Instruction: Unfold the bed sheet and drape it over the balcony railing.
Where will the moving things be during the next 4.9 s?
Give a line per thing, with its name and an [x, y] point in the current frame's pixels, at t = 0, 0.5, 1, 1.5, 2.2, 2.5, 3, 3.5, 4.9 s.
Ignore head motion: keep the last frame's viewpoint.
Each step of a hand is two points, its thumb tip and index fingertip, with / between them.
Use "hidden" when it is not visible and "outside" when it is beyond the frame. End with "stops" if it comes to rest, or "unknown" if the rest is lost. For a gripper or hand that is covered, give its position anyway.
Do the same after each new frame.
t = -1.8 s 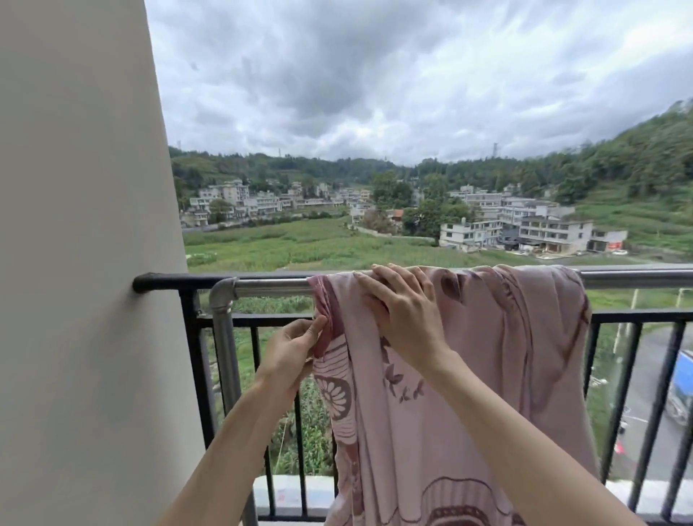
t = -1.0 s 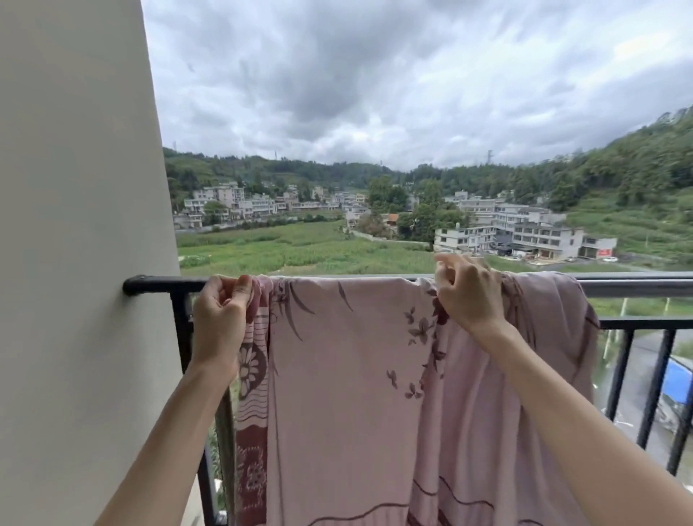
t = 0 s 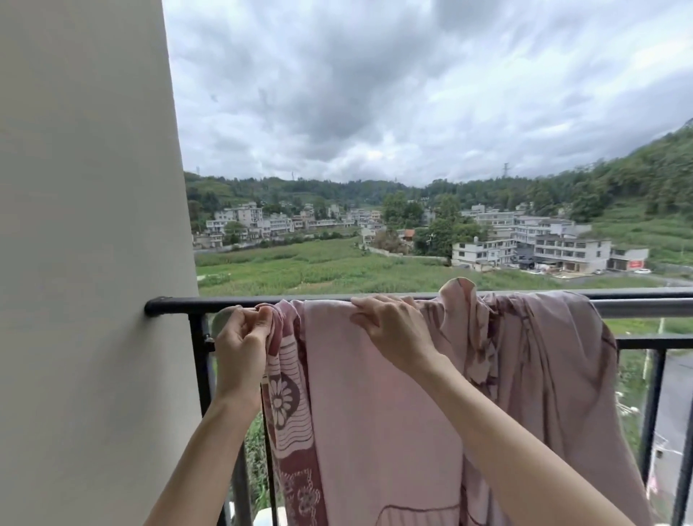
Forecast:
pink patterned bed sheet: [422, 428] [422, 409] [417, 394] [425, 414] [454, 384] [463, 384] [429, 414] [450, 371] [367, 383]
left hand: [266, 306]/[274, 319] [231, 295]/[235, 309] [224, 278]/[226, 295] [314, 313]/[321, 297] [312, 350]/[325, 344] [342, 350]/[342, 349] [231, 287]/[245, 291] [242, 310]/[255, 306] [184, 320]/[177, 296]
right hand: [349, 311]/[348, 295] [427, 270]/[432, 253] [457, 270]/[453, 282] [353, 301]/[347, 291] [354, 294]/[371, 325] [360, 294]/[375, 318] [382, 305]/[396, 301] [312, 306]/[327, 286] [257, 323]/[265, 313]

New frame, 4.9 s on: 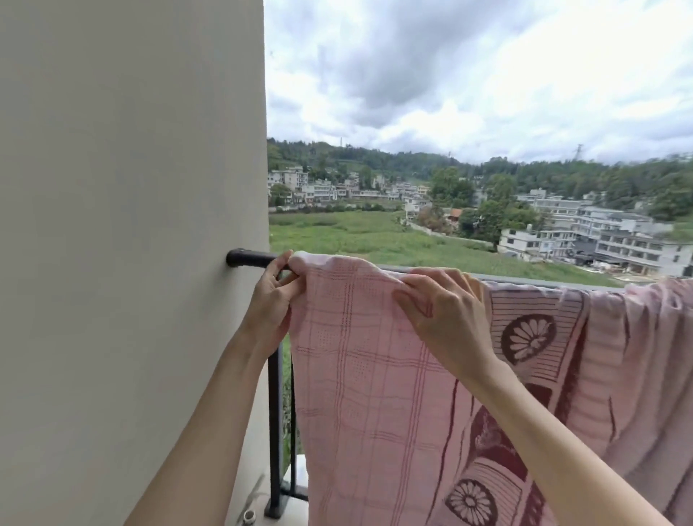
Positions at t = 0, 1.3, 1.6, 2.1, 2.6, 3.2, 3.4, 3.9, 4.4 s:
pink patterned bed sheet: [531, 380] [493, 431] [478, 427] [466, 426] [449, 430] [456, 432] [463, 438] [472, 453] [507, 448]
left hand: [307, 277]/[297, 250] [320, 353]/[318, 352] [294, 305]/[299, 310] [328, 432]/[329, 410] [321, 466]/[314, 436] outside/[293, 516] outside outside outside
right hand: [395, 292]/[400, 281] [412, 476]/[404, 464] [374, 443]/[380, 414] [356, 484]/[359, 493] outside outside outside outside outside

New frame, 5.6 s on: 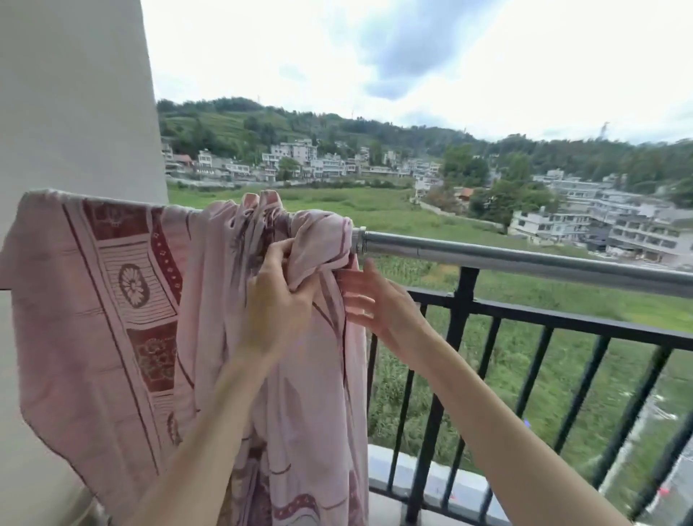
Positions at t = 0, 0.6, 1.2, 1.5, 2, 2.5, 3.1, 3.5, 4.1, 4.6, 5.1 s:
pink patterned bed sheet: [200, 352] [302, 373] [341, 368] [388, 341] outside outside outside outside outside hidden hidden
left hand: [317, 268]/[309, 241] [309, 228]/[331, 231] [347, 232]/[331, 215] [560, 220]/[510, 225] outside outside unknown
right hand: [360, 261]/[332, 278] [341, 253]/[335, 262] [412, 190]/[408, 195] [542, 159]/[536, 163] outside outside unknown

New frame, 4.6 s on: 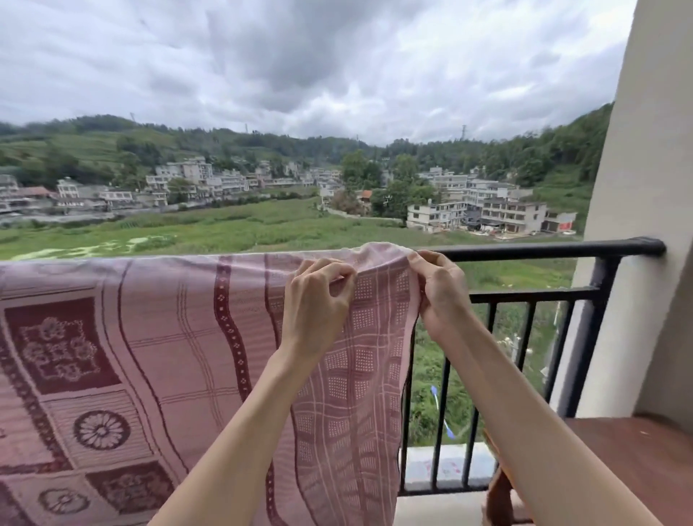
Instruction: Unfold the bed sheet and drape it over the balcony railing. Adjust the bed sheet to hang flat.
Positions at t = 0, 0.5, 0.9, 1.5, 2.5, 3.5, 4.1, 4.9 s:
pink patterned bed sheet: [189, 380] [172, 398] [169, 391] [180, 373] [105, 424] [105, 424] outside outside
left hand: [353, 272]/[353, 265] [336, 315]/[340, 310] [336, 306]/[338, 298] [339, 295]/[341, 286] [286, 390]/[280, 355] outside outside outside
right hand: [406, 255]/[410, 256] [367, 244]/[366, 270] [354, 243]/[361, 249] [349, 240]/[348, 258] [325, 360]/[333, 325] outside outside outside

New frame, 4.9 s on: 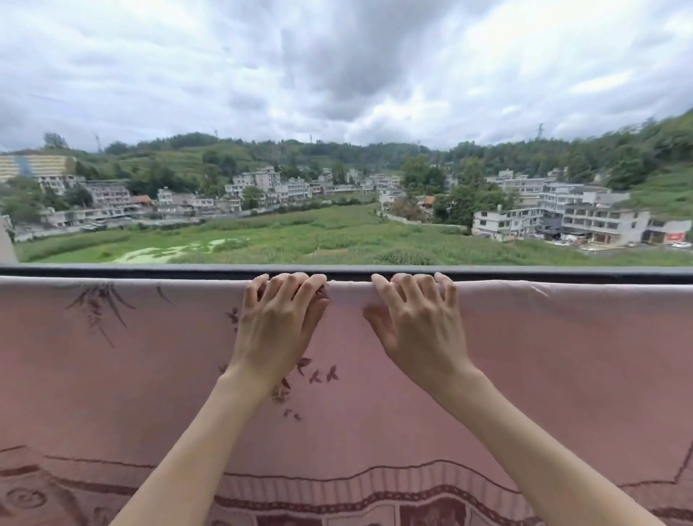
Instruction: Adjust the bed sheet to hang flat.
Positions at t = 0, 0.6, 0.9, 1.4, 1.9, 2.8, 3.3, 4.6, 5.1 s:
pink patterned bed sheet: [346, 401] [96, 410] [2, 400] outside outside outside outside outside outside
left hand: [323, 300]/[318, 285] [44, 300]/[56, 270] outside outside outside outside outside outside outside
right hand: [370, 313]/[384, 284] [103, 298]/[110, 272] outside outside outside outside outside outside outside

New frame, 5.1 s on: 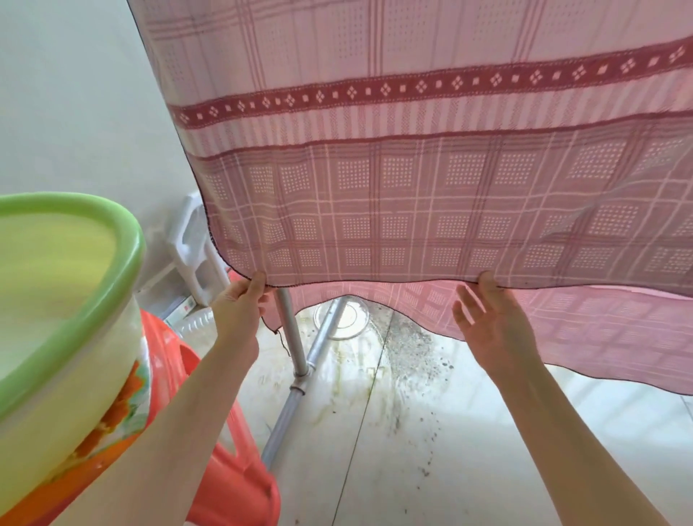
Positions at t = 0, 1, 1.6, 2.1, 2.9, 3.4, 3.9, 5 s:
pink patterned bed sheet: [444, 163] [413, 170] [414, 171] [409, 171] [384, 179] [387, 199] [395, 205] [417, 206]
left hand: [260, 273]/[264, 285] [269, 291]/[268, 291] [274, 298]/[276, 277] [269, 281]/[261, 253] [258, 295]/[258, 286] [241, 306]/[245, 307] [235, 330]/[241, 333] [234, 300]/[243, 303]
right hand: [482, 272]/[482, 279] [441, 301]/[437, 302] [447, 300]/[444, 299] [357, 303]/[357, 297] [290, 310]/[286, 305] [333, 313]/[330, 311] [325, 318]/[322, 313] [441, 312]/[436, 313]

